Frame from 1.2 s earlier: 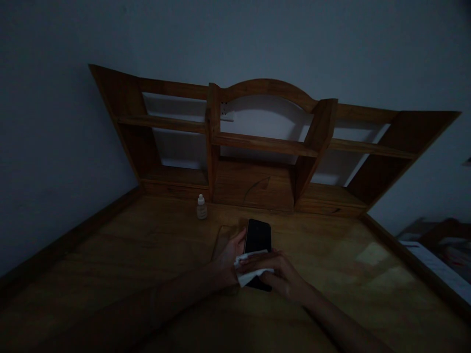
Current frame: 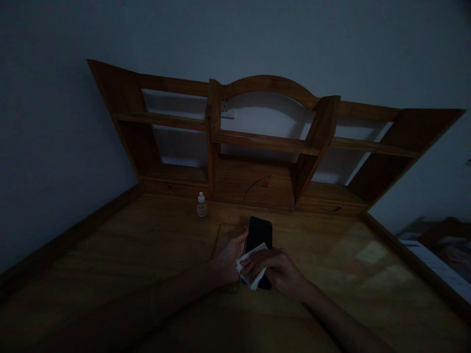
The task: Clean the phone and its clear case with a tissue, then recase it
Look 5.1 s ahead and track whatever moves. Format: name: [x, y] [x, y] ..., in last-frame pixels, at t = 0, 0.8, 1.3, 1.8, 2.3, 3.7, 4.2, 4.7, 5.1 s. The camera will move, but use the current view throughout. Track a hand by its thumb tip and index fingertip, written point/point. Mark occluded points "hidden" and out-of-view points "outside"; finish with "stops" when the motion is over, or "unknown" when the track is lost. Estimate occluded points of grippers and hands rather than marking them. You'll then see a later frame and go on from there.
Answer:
white tissue: [252, 266] [252, 265] [252, 266] [251, 266] [251, 269] [262, 275] [268, 271] [273, 267] [276, 240]
right hand: [260, 267]/[248, 282] [259, 275]/[245, 278] [259, 278]/[245, 276] [265, 278]/[247, 279] [264, 278]/[248, 286] [265, 273]/[256, 288] unknown

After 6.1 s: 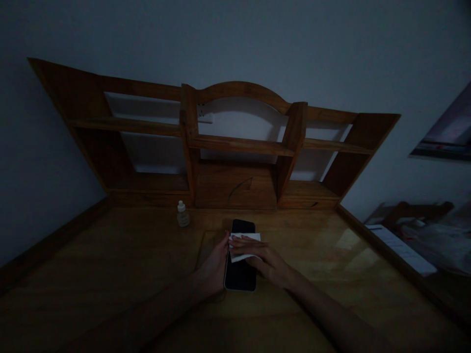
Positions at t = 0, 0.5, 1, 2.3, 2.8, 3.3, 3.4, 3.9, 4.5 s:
white smartphone: [241, 255] [241, 255] [240, 256] [226, 253] [243, 256] [249, 258] stops
white tissue: [244, 246] [238, 266] [255, 283] hidden [282, 233] [276, 221] [273, 220] [258, 224] [255, 225]
left hand: [236, 233]/[248, 242] [234, 232]/[243, 250] [235, 232]/[254, 246] [233, 243]/[241, 238] [247, 250]/[244, 230] [249, 253]/[254, 246] [249, 251]/[255, 246] [249, 252]/[254, 244] [248, 251]/[253, 243]
right hand: [247, 260]/[232, 252] [251, 275]/[233, 279] [255, 274]/[253, 286] unknown

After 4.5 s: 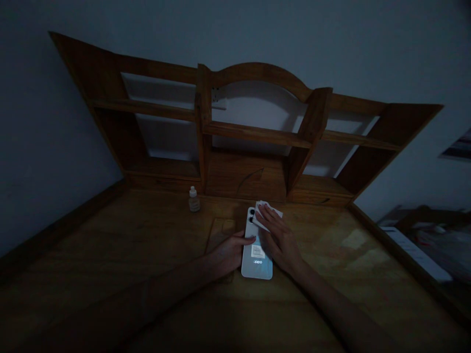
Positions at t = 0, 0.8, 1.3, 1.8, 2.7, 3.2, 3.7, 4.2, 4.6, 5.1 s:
white tissue: [266, 215] [260, 219] [259, 219] [260, 222] [260, 220] [260, 227] [254, 233] [252, 239] [255, 232] [256, 232]
left hand: [257, 240]/[262, 232] [255, 237]/[261, 235] [254, 236]/[260, 235] [253, 235]/[263, 232] [253, 233]/[264, 228] [250, 226]/[263, 223] [245, 219]/[262, 223] stops
right hand: [266, 232]/[257, 214] [258, 236]/[247, 219] [258, 239]/[247, 221] [260, 238]/[253, 215] [262, 235]/[254, 215] [259, 240]/[250, 222] [255, 248]/[243, 230] [255, 253]/[240, 238] [258, 247]/[245, 230] [257, 247]/[246, 230]

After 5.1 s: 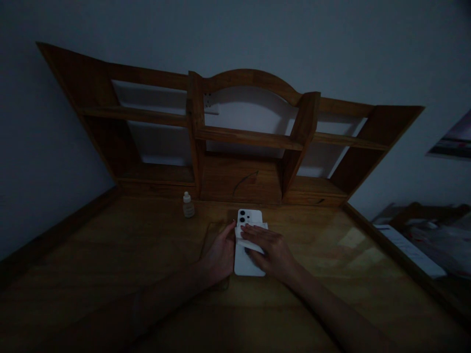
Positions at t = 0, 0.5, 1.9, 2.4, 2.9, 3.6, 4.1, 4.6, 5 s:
white tissue: [250, 236] [251, 238] [249, 238] [250, 239] [250, 241] [249, 240] [246, 246] [244, 261] [244, 270]
right hand: [252, 251]/[241, 234] [252, 252]/[241, 238] [251, 254]/[247, 240] [250, 256]/[242, 232] [249, 258]/[240, 232] [251, 257]/[240, 232] [250, 260]/[234, 248] [249, 268]/[233, 265] [248, 272]/[244, 280]

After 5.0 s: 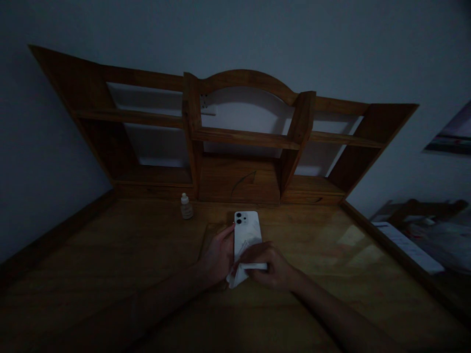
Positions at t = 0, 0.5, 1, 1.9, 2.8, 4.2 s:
white tissue: [242, 271] [255, 268] [259, 235] [259, 217] [255, 230] [248, 261]
left hand: [239, 225]/[250, 233] [241, 228]/[256, 229] [241, 229]/[256, 229] [246, 234]/[257, 232] [242, 228]/[254, 227] [239, 227]/[246, 233]
right hand: [247, 272]/[242, 280] [253, 265]/[268, 276] [265, 236]/[259, 248] [262, 229]/[256, 211] [261, 230]/[255, 232] [252, 268]/[264, 276]

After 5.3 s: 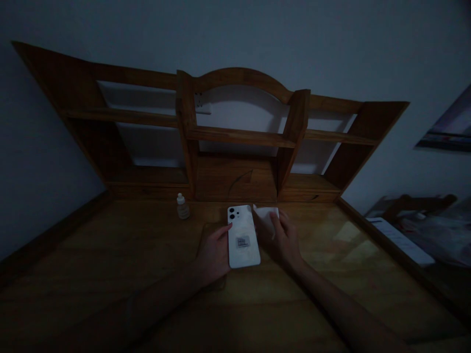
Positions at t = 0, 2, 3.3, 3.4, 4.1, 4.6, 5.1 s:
white smartphone: [242, 236] [238, 236] [247, 239] [246, 240] [244, 245] stops
white tissue: [266, 219] [257, 256] [263, 218] [263, 217] [262, 212] [259, 213] [245, 215]
left hand: [234, 227]/[247, 226] [241, 233]/[247, 234] [237, 223]/[256, 228] [234, 221]/[255, 228] [239, 224]/[259, 237] [241, 228]/[259, 238] [233, 221]/[255, 234]
right hand: [274, 215]/[264, 217] [263, 255]/[254, 256] unknown

